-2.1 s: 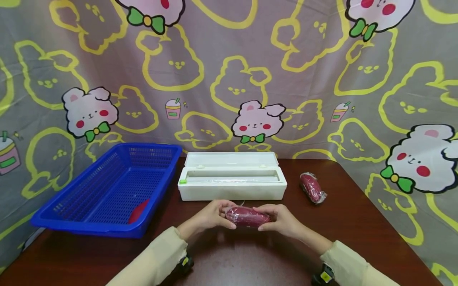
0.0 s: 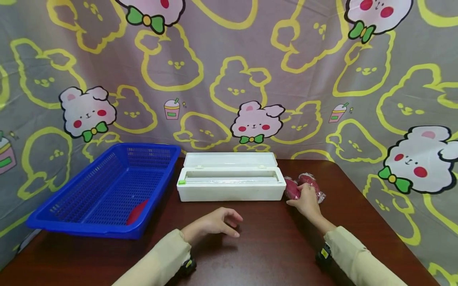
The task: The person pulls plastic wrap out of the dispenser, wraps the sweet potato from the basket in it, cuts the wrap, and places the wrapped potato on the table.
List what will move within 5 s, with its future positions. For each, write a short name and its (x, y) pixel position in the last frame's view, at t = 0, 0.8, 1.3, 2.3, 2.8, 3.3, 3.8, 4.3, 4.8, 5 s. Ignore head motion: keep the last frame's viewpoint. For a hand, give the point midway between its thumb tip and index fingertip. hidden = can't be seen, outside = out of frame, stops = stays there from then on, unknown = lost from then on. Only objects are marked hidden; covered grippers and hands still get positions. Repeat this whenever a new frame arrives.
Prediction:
plastic-wrapped sweet potato: (292, 189) (293, 196) stops
clear plastic wrap sheet: hidden hidden hidden (232, 180) (232, 180) (233, 175) (232, 173) stops
left hand: (240, 229) (232, 212) (217, 192) (200, 178) (200, 183) (202, 173) (200, 170) (201, 167) stops
right hand: (294, 195) (286, 188) (275, 186) (264, 180) (264, 181) (266, 172) (265, 171) (263, 169) stops

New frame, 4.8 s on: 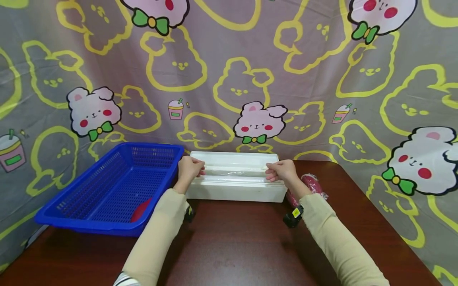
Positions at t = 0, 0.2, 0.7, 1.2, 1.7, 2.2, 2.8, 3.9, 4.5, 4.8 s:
clear plastic wrap sheet: (235, 171) (235, 171) (235, 169) (235, 168) (236, 167) (236, 165) (236, 162) (235, 159) stops
left hand: (203, 164) (203, 163) (201, 160) (199, 158) (200, 155) (199, 151) (200, 146) (199, 139) (198, 133) (197, 130)
right hand: (267, 167) (267, 166) (269, 164) (270, 162) (272, 158) (271, 153) (272, 148) (274, 140) (276, 135) (277, 132)

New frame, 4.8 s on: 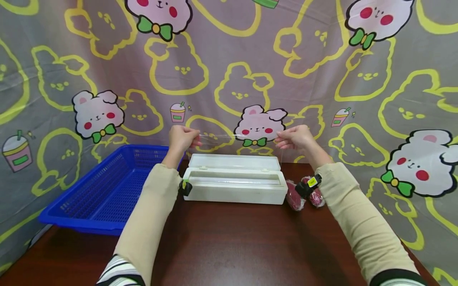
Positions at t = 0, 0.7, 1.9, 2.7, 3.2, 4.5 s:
clear plastic wrap sheet: (235, 156) (236, 153) (236, 148) (237, 144) (237, 143) (240, 208)
left hand: (199, 132) (199, 126) (197, 114) (196, 107) (195, 103) (191, 211)
right hand: (277, 134) (279, 129) (280, 115) (282, 107) (284, 103) (301, 193)

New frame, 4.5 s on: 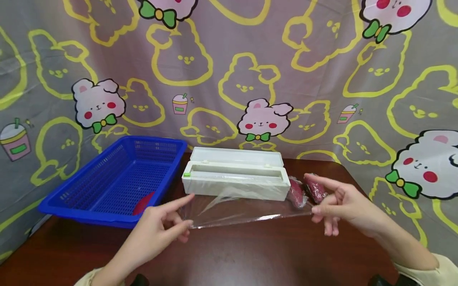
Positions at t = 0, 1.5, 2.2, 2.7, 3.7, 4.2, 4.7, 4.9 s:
clear plastic wrap sheet: (245, 207) (238, 233) stops
left hand: (194, 209) (197, 258) (178, 211) (150, 184) (143, 192) unknown
right hand: (308, 193) (284, 257) stops

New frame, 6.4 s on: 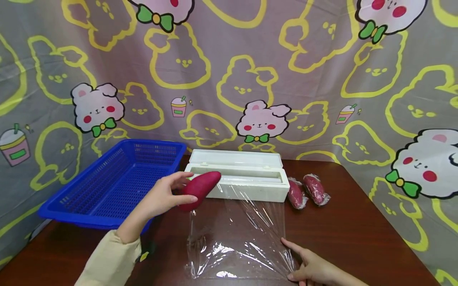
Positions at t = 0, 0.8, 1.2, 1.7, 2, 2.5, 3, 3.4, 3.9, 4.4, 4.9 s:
red sweet potato: (198, 191) (241, 239) (242, 242) (244, 246) (244, 245) (244, 245) (244, 245) (243, 242) (242, 235) (240, 228) (241, 221)
clear plastic wrap sheet: (238, 235) (239, 234) (239, 234) (240, 233) (240, 232) (240, 230) (240, 229) (240, 222) (239, 217) (238, 214) (239, 208)
left hand: (194, 187) (239, 235) (240, 240) (236, 237) (210, 261) (194, 279) (200, 267) (199, 243) (204, 234) (210, 236) (209, 227)
right hand: (285, 259) (286, 257) (285, 257) (285, 260) (292, 269) (292, 283) (292, 271) (293, 255) (282, 239) (274, 234) (275, 224)

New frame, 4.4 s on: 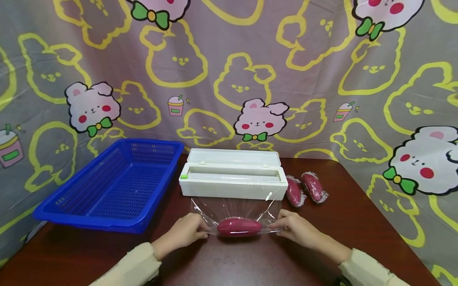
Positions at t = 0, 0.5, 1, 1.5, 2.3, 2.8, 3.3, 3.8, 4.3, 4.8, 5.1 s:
red sweet potato: (239, 227) (240, 220) (239, 213) (239, 209) (237, 193) (238, 205) stops
clear plastic wrap sheet: (237, 213) (238, 207) (238, 203) (238, 200) (237, 191) (237, 200) stops
left hand: (209, 235) (208, 227) (213, 209) (218, 211) (219, 190) (221, 202) (220, 206) (199, 175) (193, 176) (189, 174) (189, 175)
right hand: (273, 232) (273, 223) (268, 211) (264, 206) (255, 193) (255, 205) (254, 206) (253, 208) (252, 207) (248, 196) (235, 184)

